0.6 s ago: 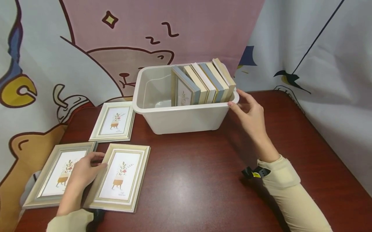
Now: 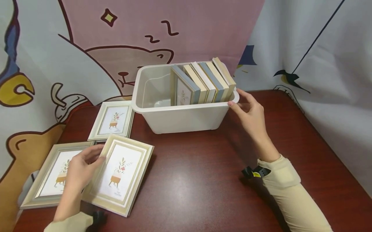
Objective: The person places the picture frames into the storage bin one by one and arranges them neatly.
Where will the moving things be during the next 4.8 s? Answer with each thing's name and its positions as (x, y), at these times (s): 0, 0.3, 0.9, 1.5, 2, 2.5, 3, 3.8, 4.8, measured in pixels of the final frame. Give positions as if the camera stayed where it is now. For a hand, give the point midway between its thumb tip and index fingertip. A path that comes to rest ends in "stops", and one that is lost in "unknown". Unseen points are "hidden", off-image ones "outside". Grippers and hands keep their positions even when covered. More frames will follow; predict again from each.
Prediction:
cream-gold picture frame: (119, 173) (121, 167) (113, 132) (127, 61) (169, 83) (181, 90) (184, 88) (180, 89) (179, 88)
left hand: (108, 152) (104, 146) (84, 119) (96, 49) (151, 67) (177, 78) (184, 82) (181, 77) (101, 108)

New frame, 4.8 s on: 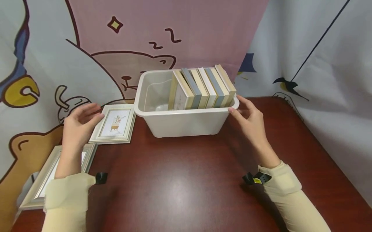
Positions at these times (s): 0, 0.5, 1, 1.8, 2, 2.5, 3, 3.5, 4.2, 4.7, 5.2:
silver-grey picture frame: (58, 175) (58, 175) (58, 175) (61, 158) (63, 146) (72, 113) (96, 73) (140, 61) (179, 90) stops
left hand: (104, 110) (91, 147) (93, 156) (82, 148) (77, 141) (78, 117) (105, 83) (154, 75) (187, 102) (185, 94) (186, 91)

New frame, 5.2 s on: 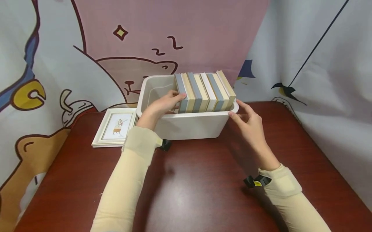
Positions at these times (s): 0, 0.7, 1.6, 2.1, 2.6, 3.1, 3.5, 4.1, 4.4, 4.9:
white picture frame: (116, 127) (116, 127) (116, 127) (116, 127) (116, 127) (115, 128) (115, 128) (115, 129) (115, 130) (107, 124)
left hand: (187, 95) (175, 88) (131, 93) (130, 109) (133, 123) (133, 133) (131, 134) (130, 138) (130, 140) (116, 129)

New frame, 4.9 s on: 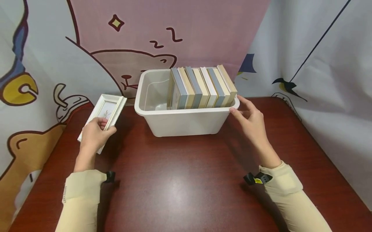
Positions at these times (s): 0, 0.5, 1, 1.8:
white picture frame: (103, 121) (92, 93) (109, 56) (173, 87)
left hand: (113, 126) (102, 105) (126, 82) (175, 100)

